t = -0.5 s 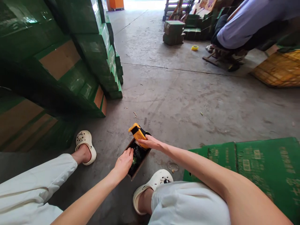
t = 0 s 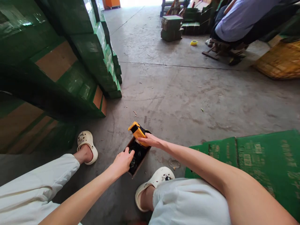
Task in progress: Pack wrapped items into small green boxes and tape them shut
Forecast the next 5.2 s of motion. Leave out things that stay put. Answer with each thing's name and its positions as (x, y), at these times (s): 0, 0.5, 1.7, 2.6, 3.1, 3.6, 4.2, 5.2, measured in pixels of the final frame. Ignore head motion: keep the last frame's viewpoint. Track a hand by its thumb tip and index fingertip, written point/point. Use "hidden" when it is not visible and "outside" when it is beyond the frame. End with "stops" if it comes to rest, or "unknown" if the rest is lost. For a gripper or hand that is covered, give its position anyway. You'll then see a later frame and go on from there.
yellow tape dispenser: (139, 133) (138, 133) hidden hidden (140, 133) (131, 129) (134, 141) (133, 140)
small green cardboard box: (136, 155) (134, 155) (132, 155) (130, 157) (131, 150) (130, 152) stops
dark plastic-wrapped item: (135, 156) (135, 155) (132, 156) (130, 157) (131, 151) (131, 151) (131, 154) (132, 155)
left hand: (125, 163)/(132, 154) (133, 161)/(135, 152) (124, 158)/(130, 153) (119, 161)/(108, 156) (124, 150)/(118, 145) (122, 150)/(118, 146) (119, 145)/(119, 145) (118, 153)/(118, 147)

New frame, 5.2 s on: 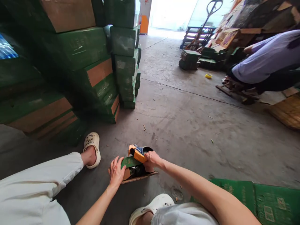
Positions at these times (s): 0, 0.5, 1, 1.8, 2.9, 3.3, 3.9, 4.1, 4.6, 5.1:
yellow tape dispenser: (140, 154) (142, 149) (144, 146) (143, 157) (141, 163) (138, 162) (136, 163) (135, 164) (134, 165) (139, 167)
left hand: (123, 165)/(123, 158) (136, 167)/(132, 154) (135, 178)/(136, 155) (133, 177)/(135, 163) (134, 178)/(135, 166) (134, 179)/(136, 167) (122, 159)/(127, 160) (126, 158)/(127, 159) (123, 156)/(124, 158) (111, 154)/(111, 156)
right hand: (144, 163)/(146, 160) (144, 161)/(148, 160) (145, 157)/(147, 155) (147, 172)/(147, 164) (135, 161)/(142, 167) (136, 161)/(142, 166) (134, 163)/(142, 166) (134, 164)/(141, 167) (133, 163)/(141, 167) (136, 167)/(145, 169)

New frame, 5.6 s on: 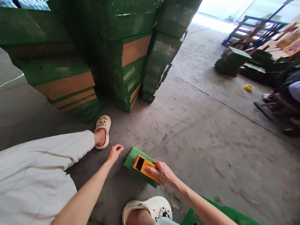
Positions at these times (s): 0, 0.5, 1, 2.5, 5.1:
yellow tape dispenser: (147, 168) (147, 168) (147, 169) (158, 180) hidden
small green cardboard box: (141, 167) (141, 167) (143, 170) (146, 172) (141, 175)
left hand: (124, 147)/(124, 148) (124, 150)/(125, 147) (126, 152)/(126, 145) (133, 177)/(143, 158) (121, 173)/(136, 159)
right hand: (145, 166)/(155, 172) (145, 165)/(154, 171) (144, 166)/(154, 173) (153, 181)/(159, 185) unknown

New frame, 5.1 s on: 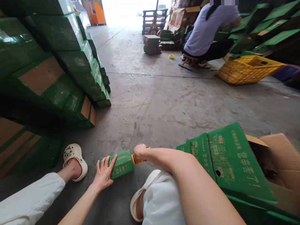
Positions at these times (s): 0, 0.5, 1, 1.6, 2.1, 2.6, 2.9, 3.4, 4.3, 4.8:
yellow tape dispenser: hidden (138, 151) (134, 137) (130, 153) (129, 151) (127, 151) (126, 152) (131, 155) (139, 159) (138, 157)
small green cardboard box: (120, 165) (121, 164) (121, 156) (121, 161) (123, 157) (118, 158) (118, 158) (118, 158) (121, 156) (115, 154)
left hand: (109, 178)/(115, 156) (110, 175)/(116, 156) (127, 161)/(114, 154) (114, 163)/(113, 164) (123, 165)/(113, 151) (117, 150)/(118, 153) (117, 148)/(116, 151) (110, 147)/(111, 149) (128, 171)/(119, 153) (118, 165)/(109, 149)

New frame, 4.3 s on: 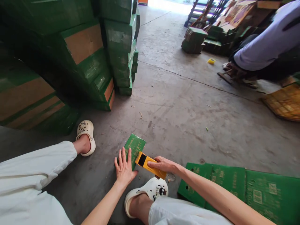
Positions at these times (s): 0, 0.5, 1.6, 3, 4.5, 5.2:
yellow tape dispenser: (150, 165) (152, 163) (128, 151) (147, 147) (146, 160) (134, 144)
small green cardboard box: (132, 153) (127, 150) (119, 141) (124, 144) (122, 142) (119, 137)
left hand: (133, 169)/(129, 149) (125, 160)/(120, 141) (121, 157)/(112, 139) (120, 147)/(111, 135) (121, 155)/(118, 135) (116, 145)/(110, 130)
right hand: (147, 163)/(154, 169) (149, 163)/(155, 168) (125, 148)/(129, 156) (141, 146)/(151, 152) (141, 156)/(148, 164) (130, 142)/(135, 151)

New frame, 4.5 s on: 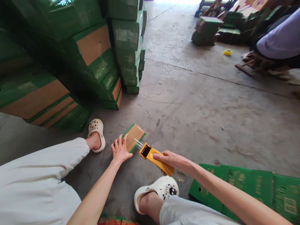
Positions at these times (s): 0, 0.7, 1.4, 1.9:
yellow tape dispenser: (156, 159) (143, 143) (140, 138) (152, 148)
left hand: (130, 153)/(127, 134) (125, 144)/(119, 129) (127, 142)/(123, 128) (126, 141)/(122, 127)
right hand: (151, 155)/(158, 163) (139, 140)/(144, 149) (139, 137)/(146, 144) (148, 146)/(155, 152)

